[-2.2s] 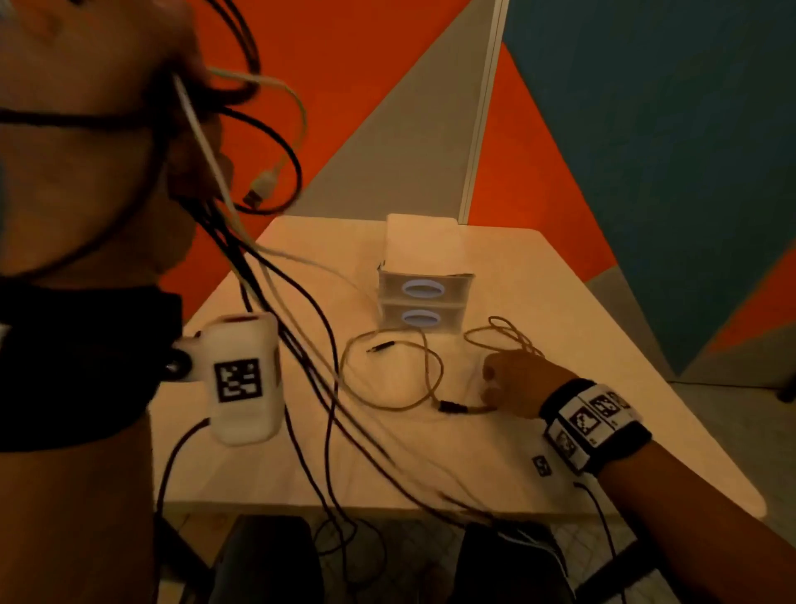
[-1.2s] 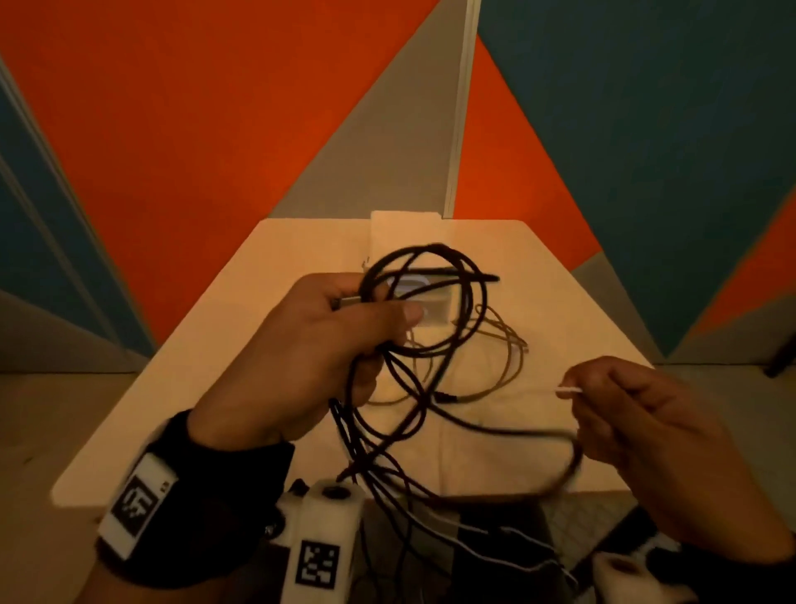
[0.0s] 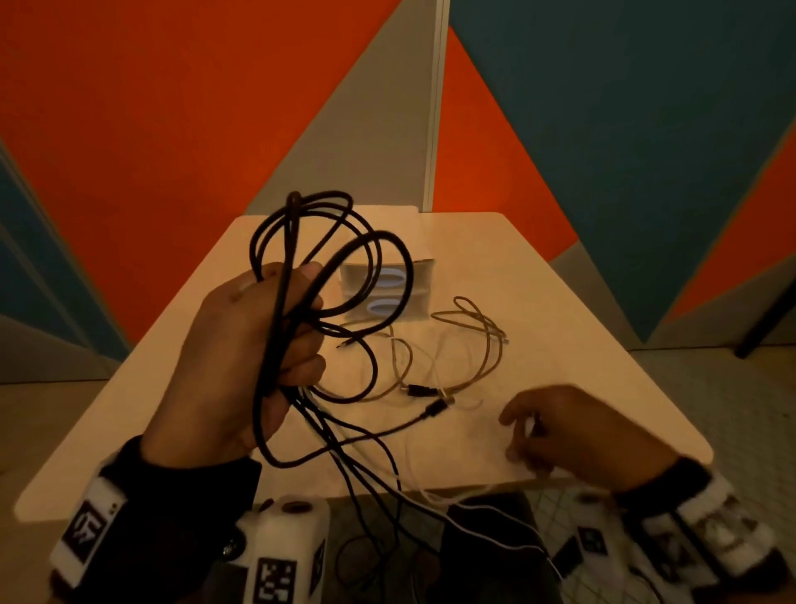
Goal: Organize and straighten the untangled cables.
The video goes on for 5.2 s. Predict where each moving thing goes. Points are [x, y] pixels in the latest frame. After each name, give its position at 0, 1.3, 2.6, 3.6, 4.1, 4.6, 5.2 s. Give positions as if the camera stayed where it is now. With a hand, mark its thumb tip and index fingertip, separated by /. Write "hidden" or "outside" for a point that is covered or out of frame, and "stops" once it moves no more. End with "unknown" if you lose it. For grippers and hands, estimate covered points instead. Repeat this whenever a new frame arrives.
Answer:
bundle of black and white cables: [317, 417] [372, 462] [386, 466] hidden hidden [360, 461] [356, 454]
left hand: [312, 271]/[305, 299] [403, 357]/[379, 349] [365, 289]/[348, 342] unknown

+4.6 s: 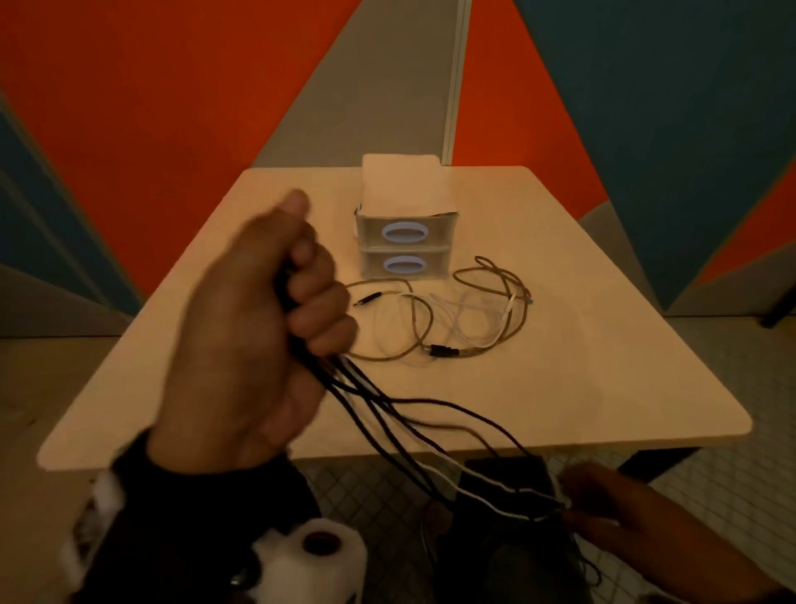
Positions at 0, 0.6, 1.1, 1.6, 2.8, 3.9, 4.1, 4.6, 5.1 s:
bundle of black and white cables: [392, 423] [383, 415] [406, 364] [403, 353] [360, 449] [392, 419] [407, 409] [407, 407] [415, 404]
tan braided cable: [442, 321] [442, 321] [442, 321] [442, 321] [442, 321] [406, 280] [413, 321] [435, 353] [509, 274]
left hand: [297, 196]/[298, 259] [364, 262]/[361, 332] [373, 261]/[422, 286] [458, 356]/[452, 354] [255, 287]/[262, 328] [375, 272]/[345, 303] [418, 271]/[365, 284] [424, 294]/[387, 289] [397, 264]/[374, 279]
right hand: [544, 532]/[535, 469] [390, 414]/[380, 450] [413, 386]/[392, 421] [406, 402]/[372, 392] [409, 404]/[410, 402] [390, 195]/[407, 190] [395, 253]/[404, 243] [401, 305]/[415, 295] [391, 328]/[398, 328]

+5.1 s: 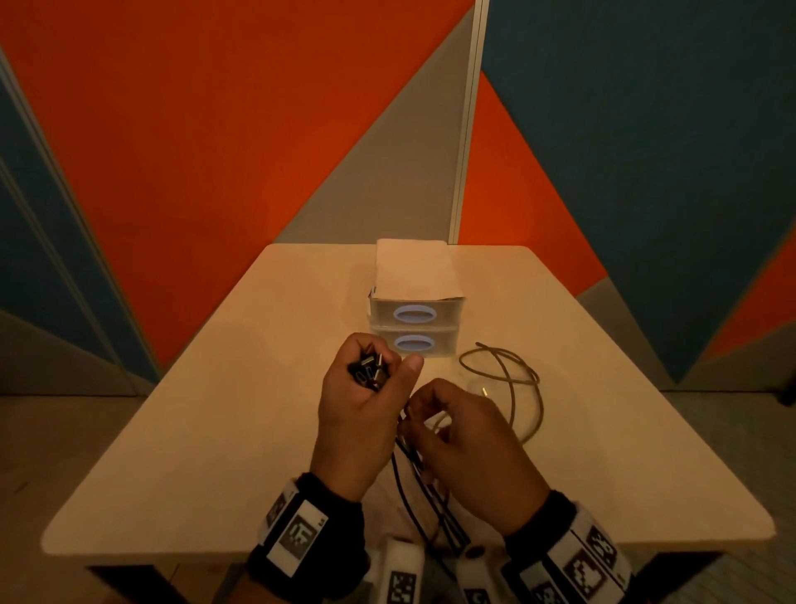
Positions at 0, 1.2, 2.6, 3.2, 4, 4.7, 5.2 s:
bundle of black and white cables: [425, 498] [383, 488] [364, 495] [398, 529] [372, 499] [393, 508] [383, 507]
tan braided cable: [512, 386] [442, 401] [423, 360] [410, 349] [418, 368] [421, 400] [423, 405]
thin white cable: [483, 392] [491, 402] [481, 368] [471, 353] [465, 435] [449, 429] [455, 447]
left hand: [410, 355]/[388, 369] [263, 309]/[280, 329] [293, 305]/[275, 333] [434, 371]/[394, 393] [301, 322]/[294, 337] [375, 347]/[361, 362] [347, 346]/[335, 364]
right hand: [403, 417]/[409, 417] [487, 358]/[493, 368] [473, 402]/[467, 405] [423, 401]/[412, 406] [479, 408]/[460, 404] [452, 415]/[446, 407] [462, 400]/[449, 406]

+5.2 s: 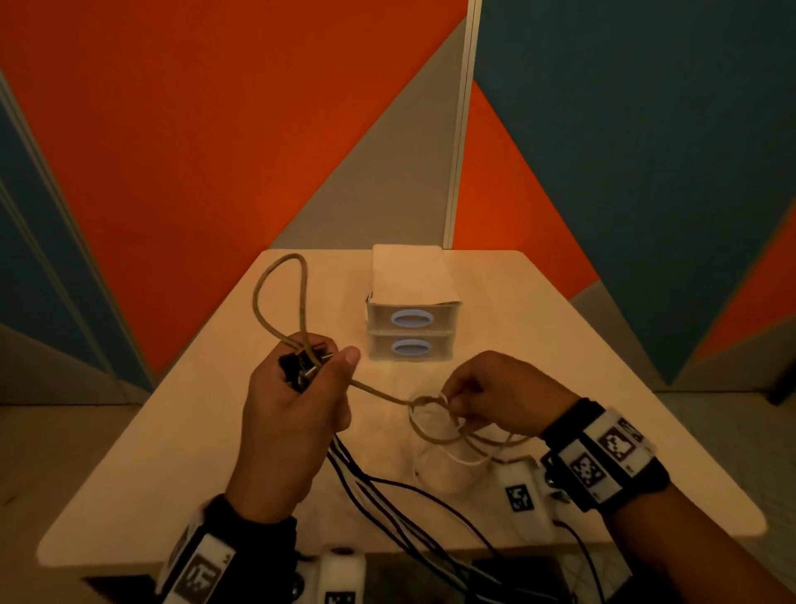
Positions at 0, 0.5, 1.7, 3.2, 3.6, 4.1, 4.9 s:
bundle of black and white cables: [386, 511] [369, 531] [378, 530] [366, 507] [361, 507] [344, 504] [348, 512]
tan braided cable: [423, 408] [412, 387] [409, 405] [458, 372] [454, 369] [429, 383] [424, 451]
thin white cable: [454, 451] [430, 430] [428, 467] [403, 365] [388, 402] [362, 407] [334, 371]
left hand: [348, 351]/[336, 370] [356, 373]/[350, 388] [402, 396]/[394, 407] [322, 345]/[320, 349] [304, 343]/[303, 346] [279, 336]/[273, 341] [292, 327]/[294, 335]
right hand: [460, 403]/[448, 410] [448, 370]/[440, 386] [420, 399]/[428, 410] [593, 318]/[578, 345] [644, 315]/[635, 341] [575, 366]/[600, 382] [530, 398]/[526, 367]

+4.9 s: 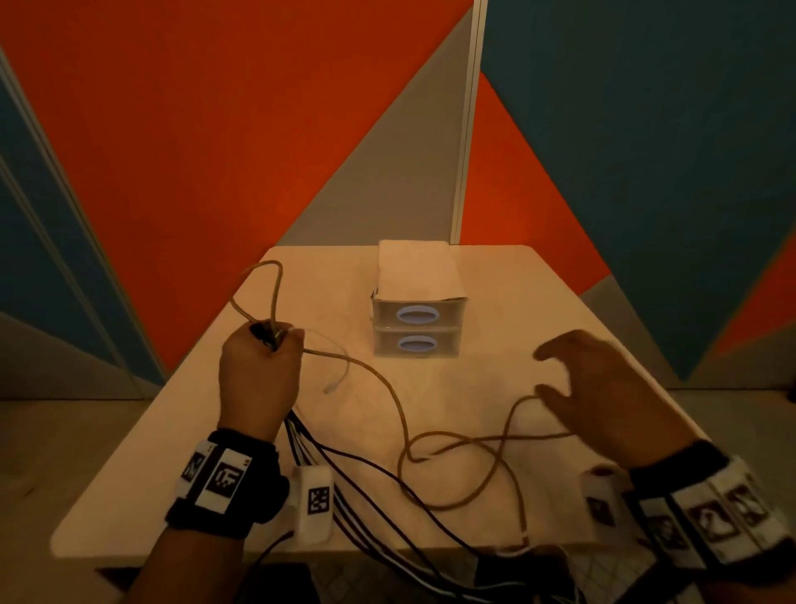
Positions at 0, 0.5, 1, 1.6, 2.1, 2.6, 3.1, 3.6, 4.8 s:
bundle of black and white cables: [352, 508] [352, 503] [357, 503] [384, 543] [305, 488] [383, 545] [388, 545] [337, 496] [324, 492]
tan braided cable: [429, 448] [442, 409] [423, 426] [404, 470] [426, 382] [432, 398] [432, 393] [411, 343] [384, 394]
thin white cable: [338, 367] [373, 406] [373, 406] [433, 414] [495, 423] [452, 432] [475, 427] [491, 469] [491, 469]
left hand: [296, 324]/[298, 332] [295, 331]/[289, 319] [305, 323]/[311, 330] [406, 396]/[412, 409] [185, 294]/[187, 323] [419, 394]/[424, 406] [410, 392]/[407, 407] [253, 322]/[255, 334] [216, 306]/[212, 327]
right hand: [537, 395]/[533, 364] [462, 309]/[451, 323] [422, 479]/[417, 467] [408, 421]/[405, 430] [479, 405]/[479, 404] [442, 379]/[436, 394] [466, 377]/[452, 380] [527, 359]/[521, 382] [529, 377]/[519, 362]

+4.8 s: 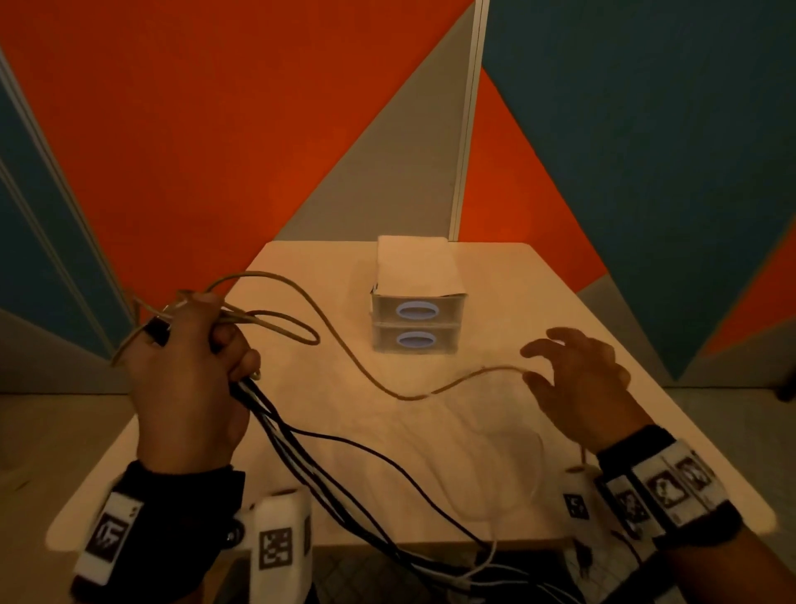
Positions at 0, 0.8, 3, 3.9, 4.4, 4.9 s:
bundle of black and white cables: [326, 486] [309, 496] [273, 514] [265, 503] [377, 576] [405, 583]
tan braided cable: [386, 389] [369, 401] [330, 312] [217, 331] [396, 432] [442, 428]
thin white cable: [516, 479] [517, 405] [503, 333] [485, 360] [503, 379] [503, 379]
left hand: [217, 299]/[213, 319] [230, 314]/[236, 331] [201, 303]/[205, 333] [119, 262]/[109, 314] [392, 395]/[384, 419] [412, 409]/[417, 427]
right hand: [529, 373]/[519, 358] [530, 394]/[530, 408] [445, 354]/[442, 368] [468, 373]/[461, 374] [440, 475]/[428, 498] unknown

